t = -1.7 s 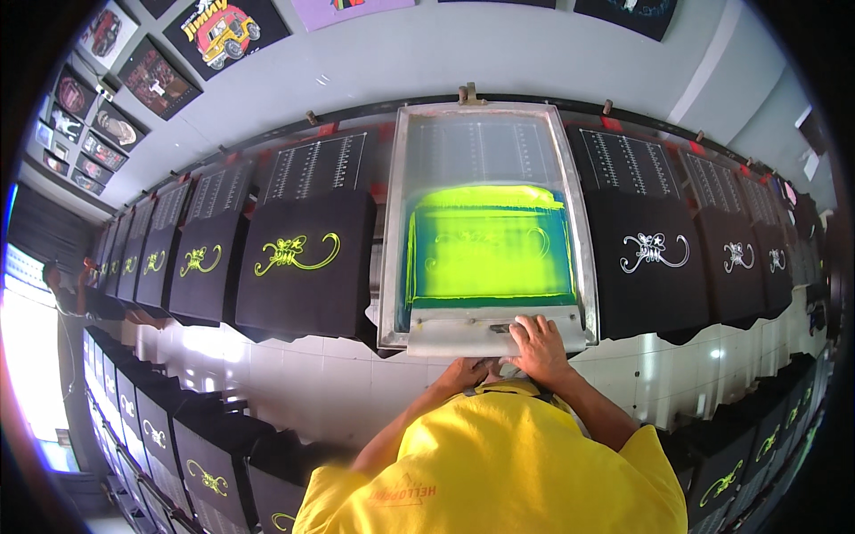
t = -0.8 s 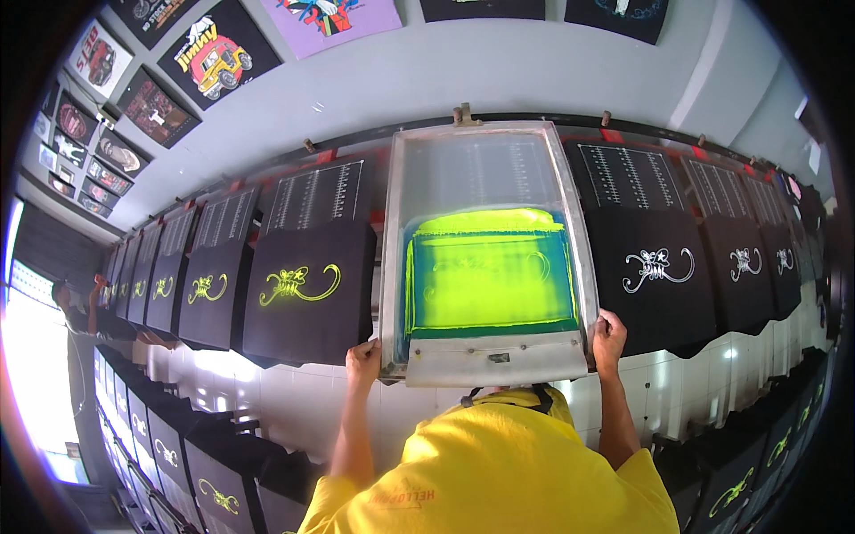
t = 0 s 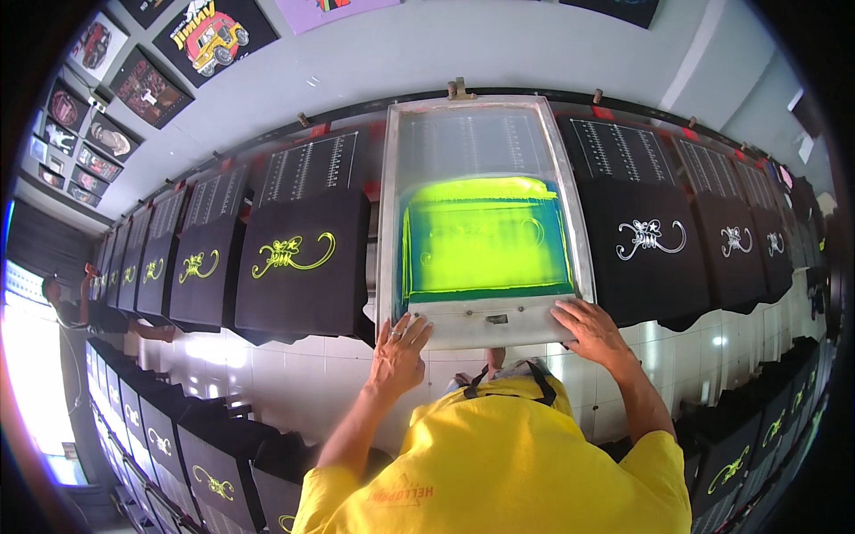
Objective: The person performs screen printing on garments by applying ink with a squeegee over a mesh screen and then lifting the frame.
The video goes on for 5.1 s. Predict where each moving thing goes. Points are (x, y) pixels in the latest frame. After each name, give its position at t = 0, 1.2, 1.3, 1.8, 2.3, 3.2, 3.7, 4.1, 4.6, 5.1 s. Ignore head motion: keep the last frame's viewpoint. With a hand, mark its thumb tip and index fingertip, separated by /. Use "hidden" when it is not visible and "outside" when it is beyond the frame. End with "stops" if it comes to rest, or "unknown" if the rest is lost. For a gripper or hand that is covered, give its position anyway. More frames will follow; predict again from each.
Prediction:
metal-handled squeegee: (492, 323) (488, 260) (484, 235) (488, 266) (489, 301) (487, 271) (489, 327) stops
left hand: (415, 354)/(427, 326) (412, 266)/(419, 256) (410, 246)/(418, 233) (404, 278)/(416, 262) (409, 310)/(419, 294) (404, 286)/(412, 275) (415, 346)/(422, 319) (404, 318)/(389, 294) (375, 295)/(373, 305) (369, 291)/(368, 306)
right hand: (566, 346)/(556, 312) (562, 267)/(557, 257) (558, 242)/(554, 232) (567, 269)/(565, 260) (567, 303)/(562, 292) (564, 278)/(563, 267) (545, 348)/(555, 311) (586, 299)/(593, 279) (591, 287)/(592, 279) (591, 282)/(591, 277)

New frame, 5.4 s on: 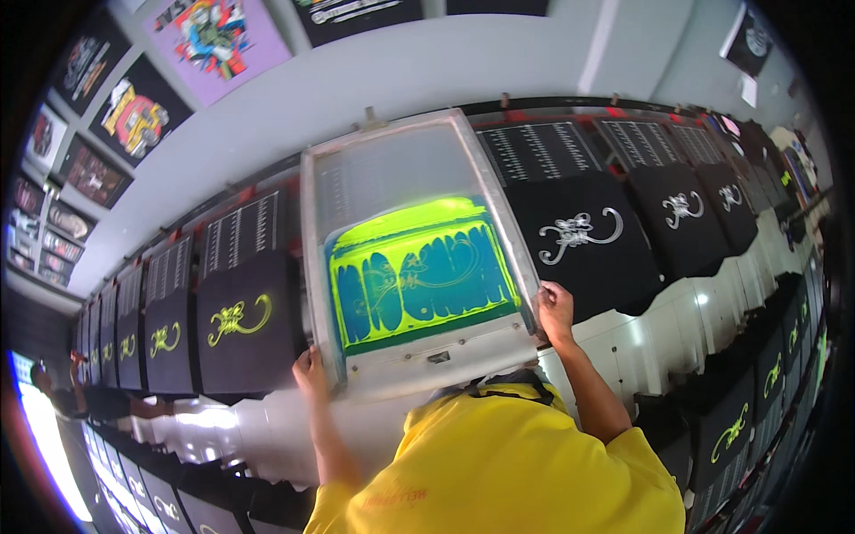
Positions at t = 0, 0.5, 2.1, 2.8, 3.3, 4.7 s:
aluminium screen printing frame: (412, 248) (408, 247) (409, 242) (396, 248) (390, 251) (403, 248)
metal-handled squeegee: (438, 360) (441, 357) (438, 354) (432, 356) (414, 340) (411, 259)
left hand: (312, 348)/(314, 364) (327, 345)/(331, 348) (330, 338)/(330, 341) (364, 382)/(371, 389) (419, 369)/(445, 375) (445, 379)/(445, 385)
right hand: (537, 289)/(536, 285) (546, 292)/(544, 283) (542, 293)/(539, 284) (494, 328)/(489, 309) (461, 345)/(445, 325) (437, 262)/(437, 250)

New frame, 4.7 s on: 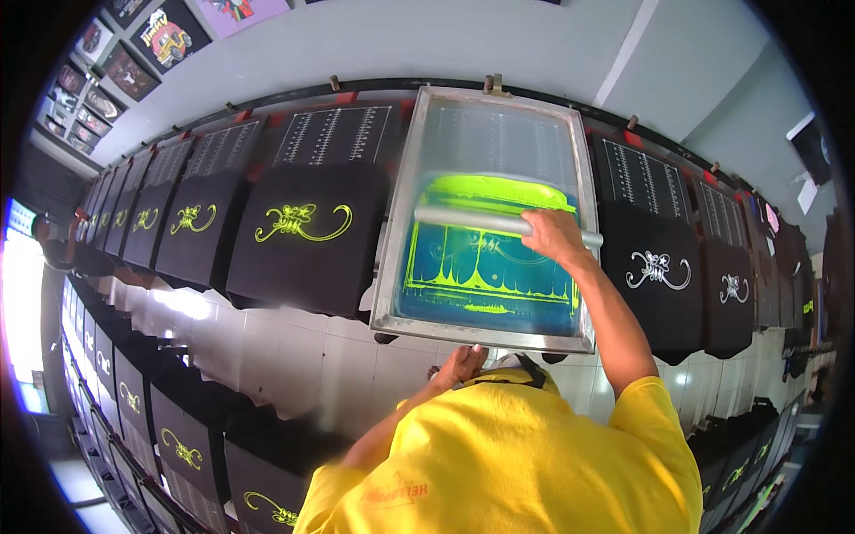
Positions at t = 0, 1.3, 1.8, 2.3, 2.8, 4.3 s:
metal-handled squeegee: (505, 226) (493, 327) (487, 327) (493, 325) (496, 307) (498, 266)
left hand: (482, 353)/(477, 359) (382, 288)/(385, 283) (373, 285)/(371, 285) (387, 304)/(382, 291) (410, 309)/(423, 297) (411, 260)/(425, 249)
right hand: (526, 239)/(530, 228) (596, 306)/(601, 295) (590, 302)/(589, 295) (576, 324)/(586, 303) (566, 331)/(568, 308) (569, 288)/(572, 274)

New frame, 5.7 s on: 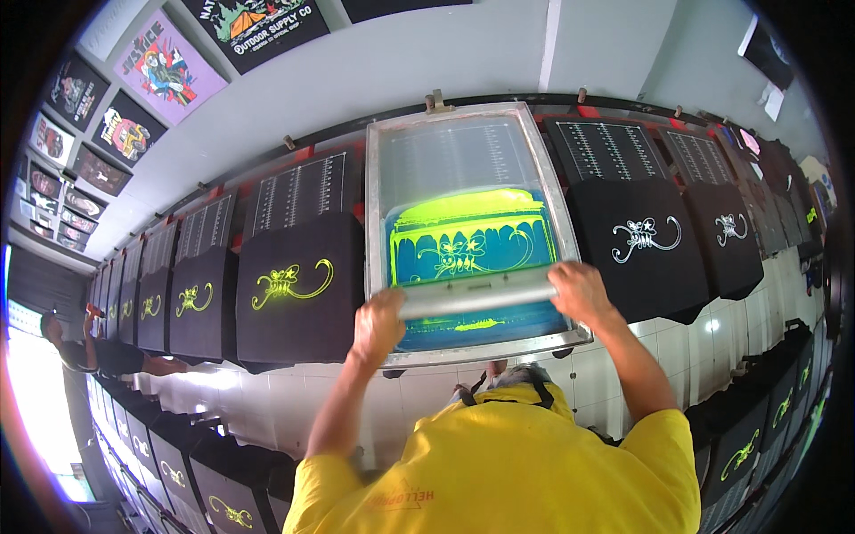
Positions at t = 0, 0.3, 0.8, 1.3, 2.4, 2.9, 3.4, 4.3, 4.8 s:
aluminium screen printing frame: (468, 227) (468, 227) (468, 227) (464, 224) (463, 225) (549, 214) (618, 218) (610, 209) (612, 208)
metal-handled squeegee: (477, 292) (481, 334) (486, 343) (483, 343) (475, 343) (575, 335) (635, 329) (629, 311) (630, 316)
left hand: (392, 312)/(401, 296) (402, 354)/(413, 337) (426, 373)/(418, 335) (368, 332)/(366, 324) (354, 324)/(356, 323) (445, 327)/(444, 320) (538, 315)/(532, 312) (533, 296)/(526, 295) (535, 300)/(530, 298)
right hand: (554, 292)/(555, 278) (557, 336)/(555, 322) (555, 344)/(561, 318) (583, 301)/(583, 290) (578, 286)/(576, 286) (657, 275)/(654, 270) (696, 283)/(693, 276) (690, 268)/(686, 263) (689, 270)/(686, 266)

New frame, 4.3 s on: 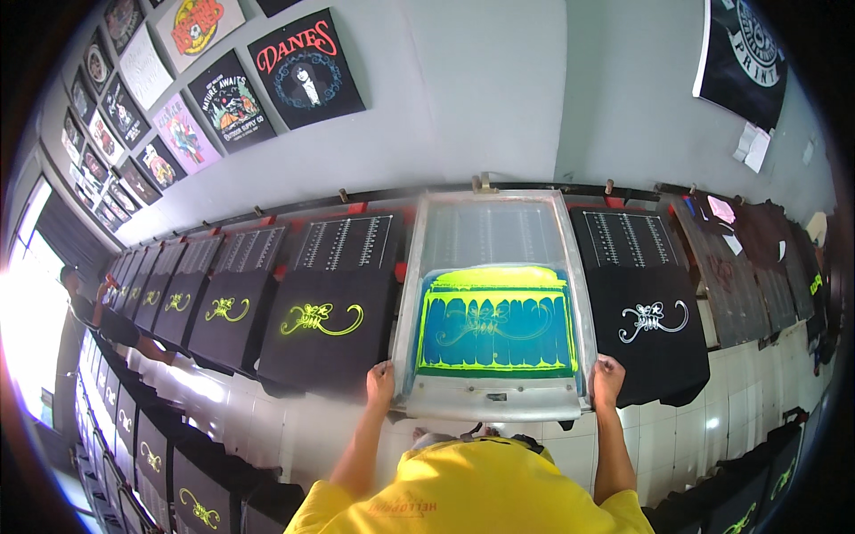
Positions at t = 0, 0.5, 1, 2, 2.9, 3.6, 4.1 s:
metal-handled squeegee: (494, 399) (492, 404) (489, 406) (490, 385) (499, 290) (498, 367) (497, 400)
left hand: (390, 363)/(391, 362) (388, 367)/(390, 365) (388, 371)/(389, 373) (479, 421)/(493, 432) (492, 419)/(490, 441) (489, 416)/(482, 438) (494, 429)/(496, 429)
right hand: (598, 365)/(595, 359) (596, 367)/(594, 363) (592, 371)/(590, 365) (526, 397)/(517, 378) (521, 301)/(519, 287) (521, 377)/(521, 364) (509, 426)/(515, 395)

